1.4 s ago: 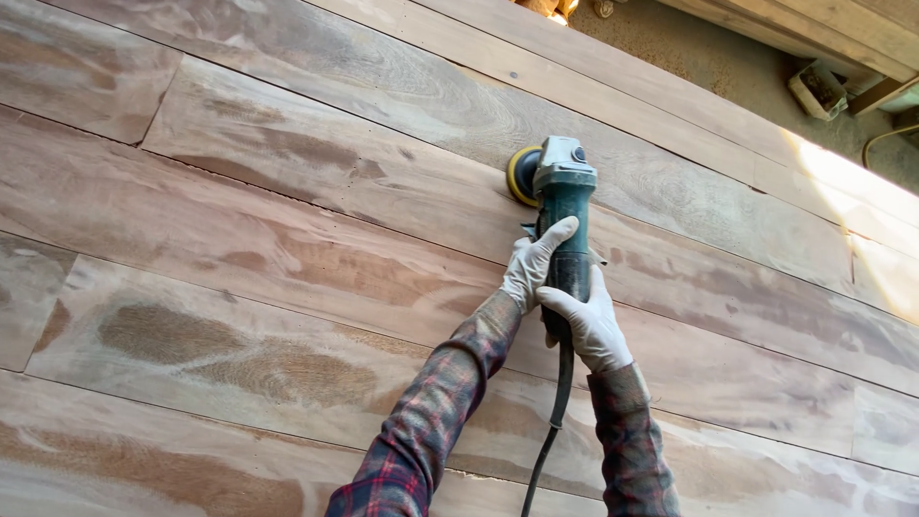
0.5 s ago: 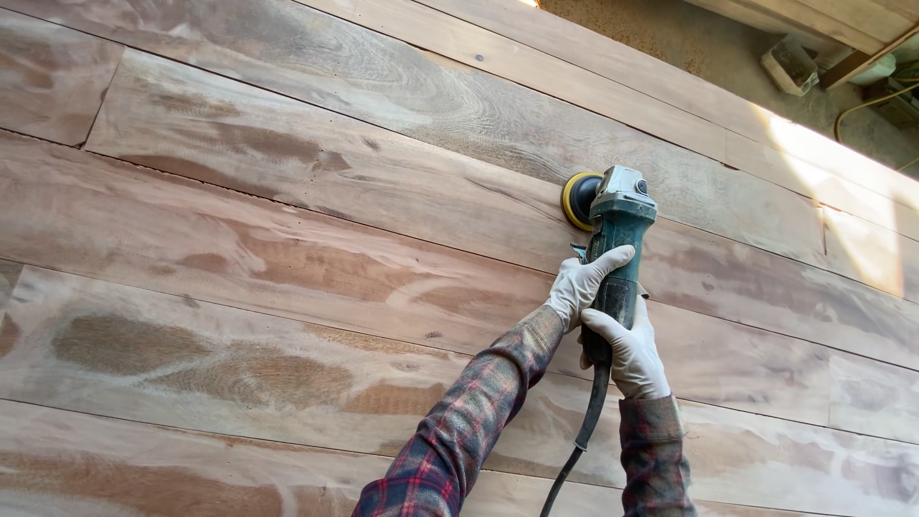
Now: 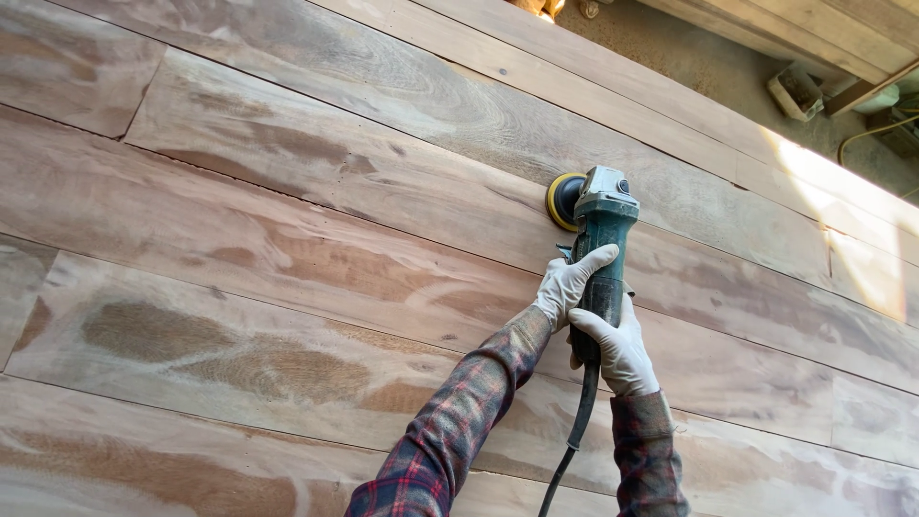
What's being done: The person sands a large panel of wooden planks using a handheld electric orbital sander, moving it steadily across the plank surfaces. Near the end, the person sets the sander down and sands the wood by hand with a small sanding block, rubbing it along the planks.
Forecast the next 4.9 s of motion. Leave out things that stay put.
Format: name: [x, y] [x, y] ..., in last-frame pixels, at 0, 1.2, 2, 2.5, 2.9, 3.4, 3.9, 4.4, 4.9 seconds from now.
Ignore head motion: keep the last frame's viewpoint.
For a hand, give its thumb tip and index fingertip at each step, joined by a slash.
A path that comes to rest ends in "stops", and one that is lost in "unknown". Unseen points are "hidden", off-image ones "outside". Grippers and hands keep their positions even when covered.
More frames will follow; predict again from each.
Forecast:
teal electric sander with yellow disc: [602, 241] [458, 188] [570, 217] [653, 250] [680, 259] [673, 248] [665, 249] [741, 268] [701, 252]
left hand: [609, 252]/[609, 263] [464, 196]/[479, 210] [579, 225]/[583, 238] [664, 259]/[655, 273] [698, 272]/[685, 286] [698, 270]/[681, 281] [690, 270]/[677, 278] [765, 290]/[738, 301] [726, 270]/[700, 280]
right hand: [577, 313]/[593, 289] [437, 270]/[463, 238] [547, 293]/[562, 274] [628, 314]/[639, 301] [657, 319]/[663, 308] [649, 311]/[652, 302] [648, 315]/[651, 300] [721, 328]/[717, 320] [685, 312]/[685, 301]

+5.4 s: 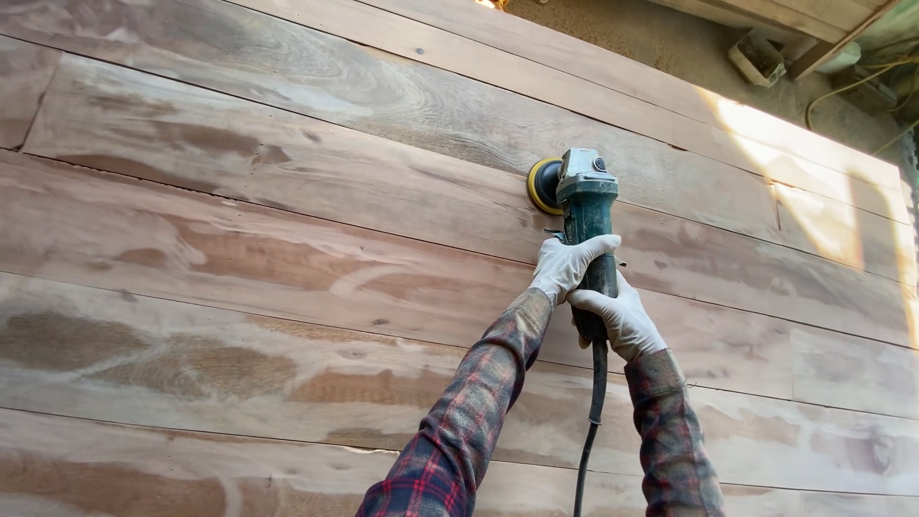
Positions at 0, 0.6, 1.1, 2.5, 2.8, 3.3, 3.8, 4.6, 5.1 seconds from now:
teal electric sander with yellow disc: [587, 223] [543, 212] [521, 204] [446, 175] [429, 167] [380, 158] [507, 197] [530, 208] [394, 166]
left hand: [613, 241]/[596, 250] [569, 232]/[558, 241] [547, 224]/[537, 234] [473, 193]/[465, 207] [454, 185]/[451, 197] [406, 175]/[405, 181] [529, 213]/[520, 222] [557, 226]/[544, 238] [426, 183]/[406, 196]
right hand: [574, 294]/[581, 278] [527, 288]/[537, 272] [504, 281]/[514, 266] [431, 258]/[446, 242] [412, 250]/[428, 230] [370, 250]/[394, 219] [492, 277]/[502, 259] [518, 284]/[527, 272] [388, 256]/[404, 242]

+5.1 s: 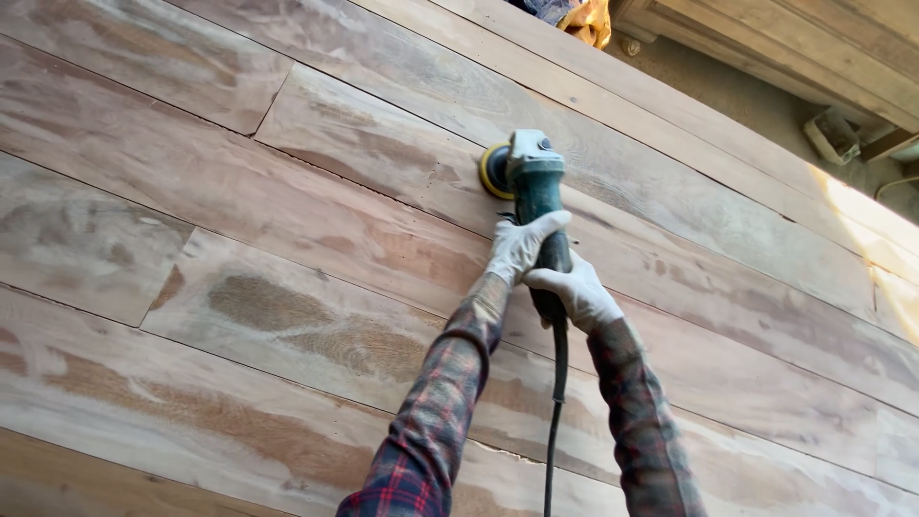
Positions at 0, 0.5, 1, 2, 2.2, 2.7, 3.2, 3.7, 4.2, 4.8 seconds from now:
teal electric sander with yellow disc: [536, 200] [552, 205] [665, 257] [576, 213] [632, 240] [617, 235] [652, 250] [724, 291] [609, 243] [492, 208]
left hand: [562, 217]/[528, 227] [575, 218]/[544, 227] [694, 275]/[677, 286] [597, 231]/[572, 240] [656, 256]/[634, 265] [638, 256]/[618, 266] [674, 271]/[653, 279] [750, 314]/[713, 322] [635, 265]/[622, 273] [512, 228]/[518, 241]
right hand: [529, 276]/[536, 267] [547, 281]/[554, 270] [650, 325]/[650, 321] [566, 287]/[572, 277] [618, 312]/[621, 307] [603, 305]/[606, 295] [638, 322]/[639, 313] [701, 355]/[700, 353] [603, 311]/[602, 309] [579, 223]/[609, 202]

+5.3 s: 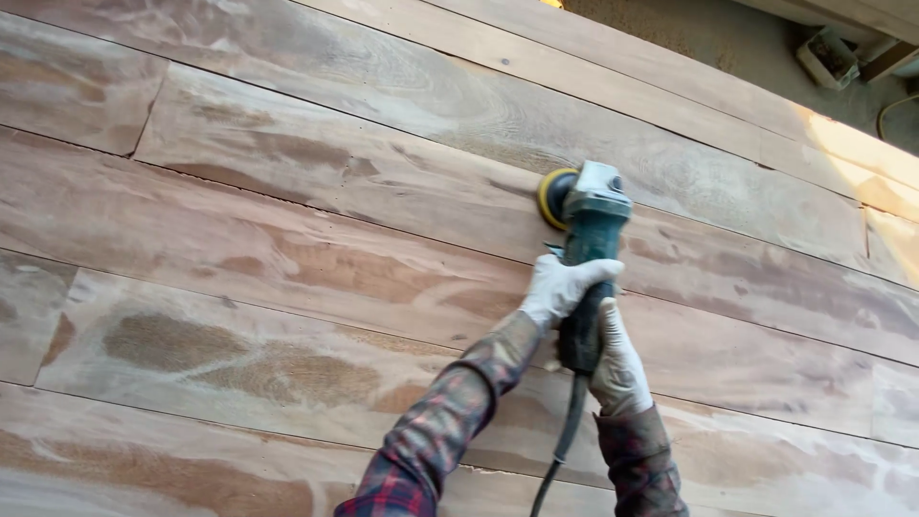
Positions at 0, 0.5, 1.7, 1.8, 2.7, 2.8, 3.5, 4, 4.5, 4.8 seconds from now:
teal electric sander with yellow disc: [592, 241] [634, 251] [515, 208] [532, 215] [668, 275] [669, 278] [554, 229] [387, 155] [409, 174] [520, 221]
left hand: [614, 266]/[604, 272] [659, 274]/[636, 284] [544, 227]/[527, 236] [561, 234]/[534, 243] [693, 304]/[660, 313] [693, 305]/[651, 311] [581, 253]/[564, 264] [413, 171]/[393, 188] [439, 191]/[435, 198] [547, 236]/[537, 241]
right hand: [614, 306]/[570, 309] [639, 306]/[612, 311] [528, 267]/[516, 274] [545, 274]/[533, 278] [667, 329]/[639, 341] [668, 332]/[641, 342] [562, 285]/[547, 297] [391, 215]/[392, 228] [425, 235]/[423, 236] [533, 277]/[524, 282]

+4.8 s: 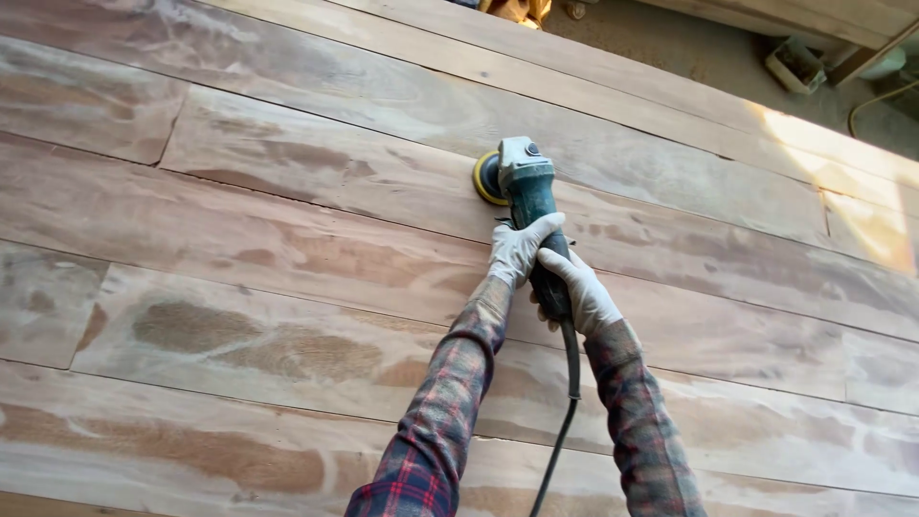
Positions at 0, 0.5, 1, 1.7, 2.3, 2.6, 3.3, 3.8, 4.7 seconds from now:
teal electric sander with yellow disc: [530, 204] [667, 235] [680, 232] [680, 228] [535, 203] [447, 193] [427, 185] [644, 243] [547, 253]
left hand: [556, 215]/[547, 224] [694, 252]/[666, 265] [707, 251]/[684, 265] [709, 248]/[680, 261] [560, 222]/[545, 234] [470, 211]/[456, 226] [449, 203]/[451, 214] [671, 264]/[639, 281] [569, 276]/[553, 285]
right hand: [547, 252]/[538, 259] [677, 279]/[658, 289] [692, 275]/[672, 286] [689, 273]/[665, 288] [543, 250]/[527, 271] [449, 243]/[442, 263] [434, 238]/[431, 250] [602, 280]/[583, 298] [547, 305]/[538, 314]

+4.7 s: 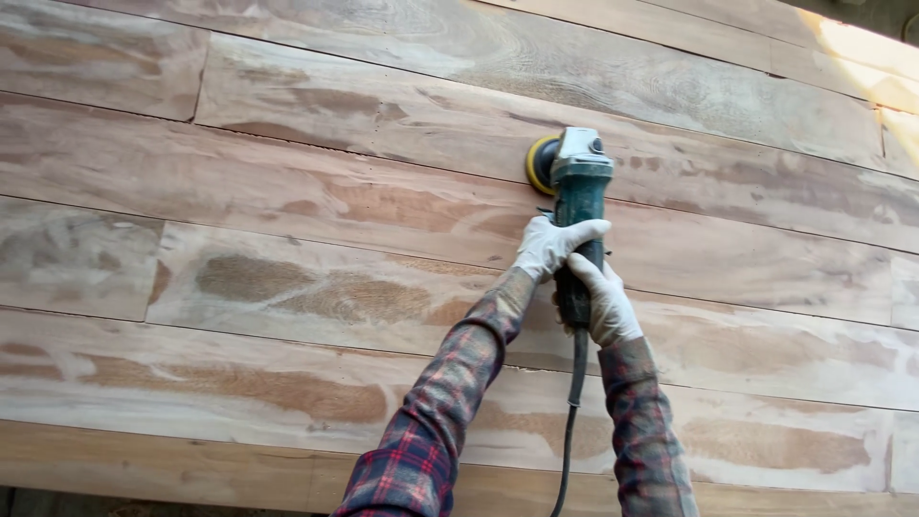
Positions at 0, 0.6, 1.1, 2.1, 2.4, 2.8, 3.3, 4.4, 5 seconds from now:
teal electric sander with yellow disc: [579, 203] [477, 181] [634, 206] [464, 170] [532, 184] [639, 206] [605, 199] [606, 451] outside
left hand: [602, 227]/[582, 235] [506, 197]/[507, 205] [659, 229]/[620, 242] [487, 192]/[483, 202] [553, 208]/[535, 219] [664, 233]/[622, 239] [628, 227]/[592, 238] [566, 444]/[605, 428] outside
right hand: [577, 257]/[566, 265] [488, 240]/[486, 245] [628, 255]/[608, 269] [463, 229]/[463, 232] [522, 242]/[518, 246] [628, 250]/[607, 262] [593, 248]/[578, 258] outside/[542, 485] outside

